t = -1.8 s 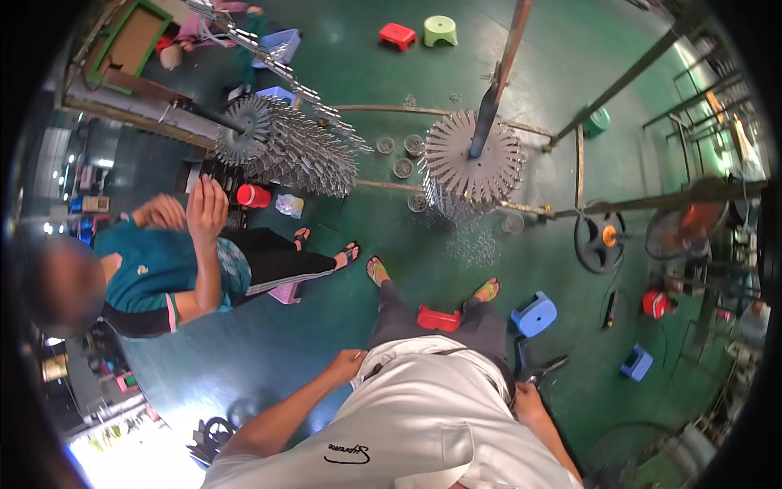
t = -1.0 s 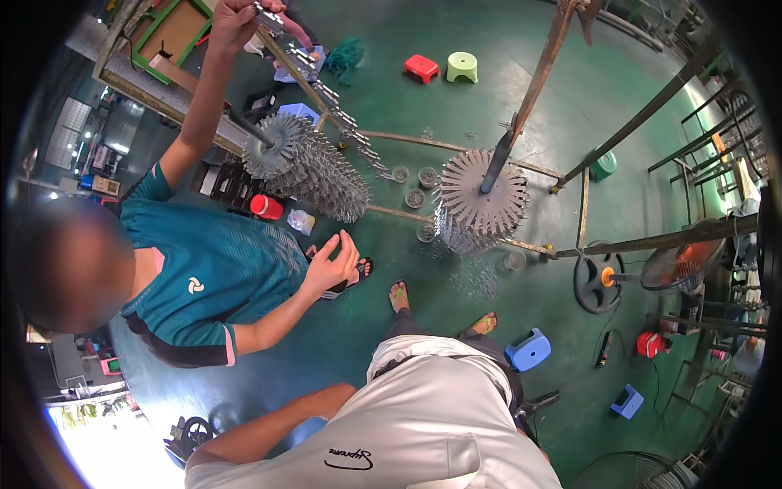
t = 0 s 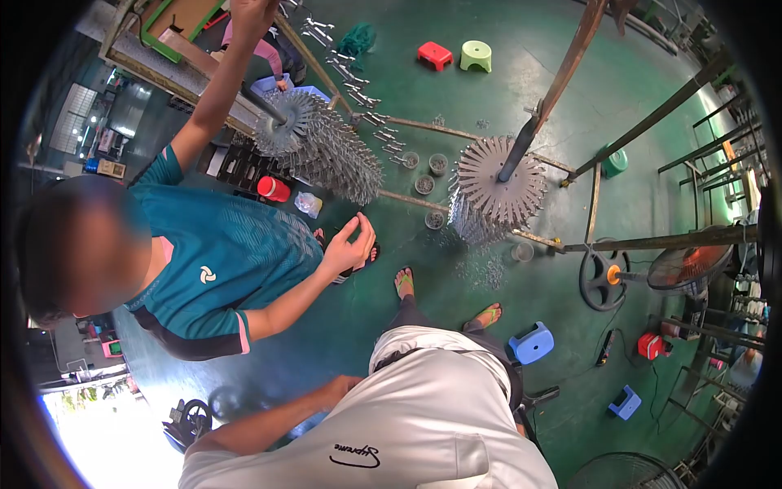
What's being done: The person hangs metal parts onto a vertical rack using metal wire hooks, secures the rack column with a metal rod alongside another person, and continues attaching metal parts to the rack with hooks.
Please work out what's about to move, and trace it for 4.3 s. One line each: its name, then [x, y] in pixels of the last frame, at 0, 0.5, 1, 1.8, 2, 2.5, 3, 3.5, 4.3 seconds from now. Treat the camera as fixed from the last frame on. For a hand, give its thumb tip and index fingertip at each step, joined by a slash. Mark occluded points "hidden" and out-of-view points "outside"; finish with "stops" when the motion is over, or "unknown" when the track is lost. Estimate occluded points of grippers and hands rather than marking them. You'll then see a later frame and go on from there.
left hand: [370, 407]/[377, 389] [348, 424]/[354, 417] [346, 249]/[351, 251] [376, 411]/[376, 414] [386, 416]/[385, 419] [383, 402]/[378, 405] [387, 389]/[377, 400] [368, 323]/[364, 325] [417, 281]/[415, 284]
right hand: [488, 403]/[487, 400] [481, 438]/[481, 429] [458, 423]/[456, 423] [486, 404]/[481, 414] [494, 403]/[487, 415] [507, 402]/[495, 416] [513, 419]/[506, 436] [511, 337]/[510, 339] [487, 268]/[488, 265]

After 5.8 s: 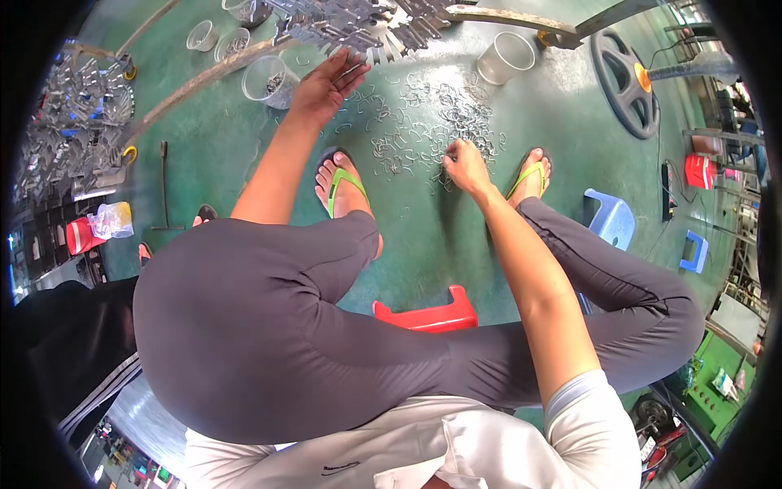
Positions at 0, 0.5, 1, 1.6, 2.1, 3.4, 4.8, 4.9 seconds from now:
round hanging rack of metal parts: [360, 22] [355, 22] [379, 15] [379, 15] [379, 15] outside outside outside
left hand: [339, 54]/[349, 56] [343, 53]/[350, 54] [337, 70]/[353, 71] [325, 164]/[341, 166] [339, 167]/[356, 174] [401, 36]/[385, 23] [396, 68]/[399, 52] [397, 67]/[402, 51]
right hand: [446, 158]/[451, 150] [440, 129]/[439, 123] [442, 144]/[442, 140] [426, 130]/[432, 128] [450, 146]/[447, 137] [442, 119]/[440, 118] [465, 97]/[463, 96] [482, 114]/[484, 114]

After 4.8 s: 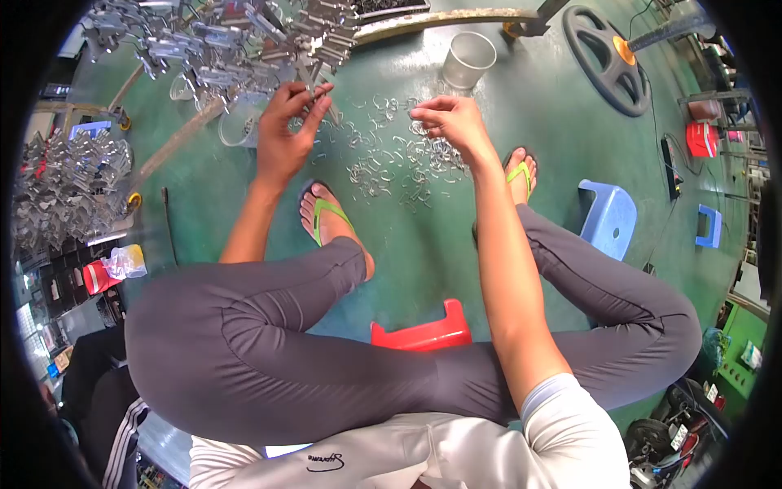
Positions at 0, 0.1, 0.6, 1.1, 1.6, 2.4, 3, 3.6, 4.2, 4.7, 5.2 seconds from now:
round hanging rack of metal parts: [232, 43] [232, 52] [258, 65] [251, 66] [260, 56] [247, 46] [272, 57] [218, 4] outside hidden hidden
small wire hook: hidden hidden hidden hidden hidden hidden [484, 141] [436, 90] [308, 26] outside hidden
left hand: [328, 104]/[328, 88] [327, 104]/[328, 87] [323, 102]/[323, 87] [324, 103]/[326, 86] [323, 103]/[324, 85] [323, 103]/[325, 85] [325, 104]/[327, 84] [328, 113]/[328, 93] [334, 123]/[336, 98] [327, 146]/[333, 118] [325, 146]/[332, 120]
right hand: [415, 113]/[415, 112] [445, 125]/[448, 124] [460, 178]/[459, 174] [443, 184]/[453, 181] [448, 143]/[443, 138] [445, 171]/[440, 155] [477, 140]/[482, 135] [434, 98]/[438, 90] [329, 29]/[310, 18] outside unknown

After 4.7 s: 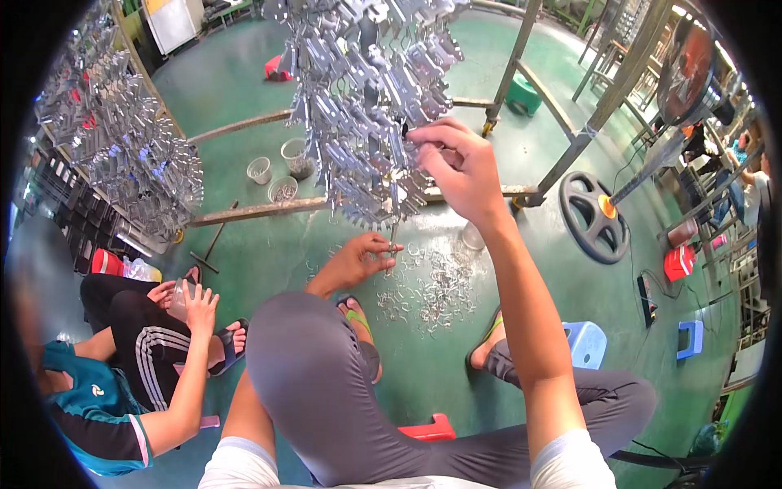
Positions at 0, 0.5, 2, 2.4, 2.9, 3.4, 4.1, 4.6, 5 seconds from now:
round hanging rack of metal parts: [367, 104] [372, 89] [396, 85] [381, 74] [355, 149] [339, 142] [350, 76] [351, 78] [357, 79]
small wire hook: [408, 142] [435, 72] [456, 39] [465, 60] hidden hidden hidden hidden hidden
small wire hook: hidden hidden hidden hidden hidden [367, 277] [432, 98] [436, 100] [430, 106]
left hand: [395, 266]/[402, 251] [391, 266]/[398, 252] [449, 8]/[440, 46] [465, 118]/[462, 124] [435, 133]/[417, 142] [381, 110]/[378, 125] [433, 150]/[430, 146] [439, 157]/[429, 156] [438, 160]/[415, 168]
right hand: [419, 147]/[413, 136] [439, 81]/[435, 76] [468, 40]/[461, 45] [476, 58]/[470, 64] [475, 245]/[478, 241] [366, 278]/[366, 276] [443, 104]/[435, 89] [447, 102]/[442, 96] [441, 109]/[436, 100]

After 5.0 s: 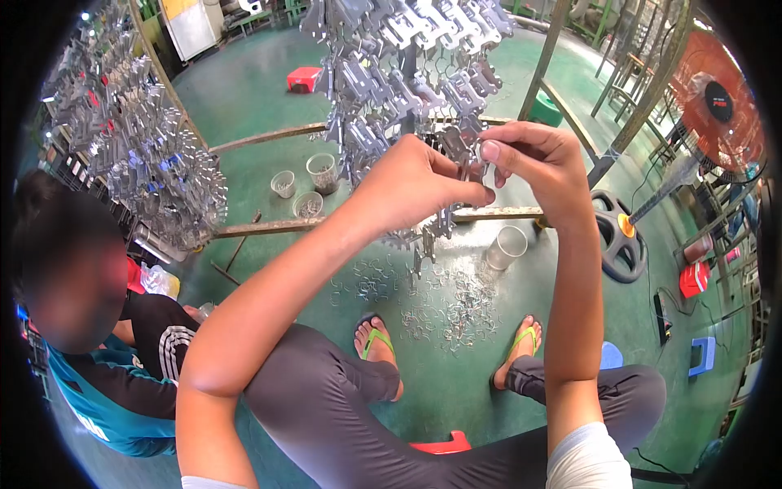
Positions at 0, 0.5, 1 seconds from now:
round hanging rack of metal parts: [403, 110] [438, 112] [469, 101]
small wire hook: [478, 144] [499, 106] [520, 83]
left hand: [483, 198]/[458, 204] [471, 63]/[470, 23] [496, 51]/[504, 25]
right hand: [490, 149]/[483, 137] [509, 112]/[503, 103] [531, 90]/[521, 81]

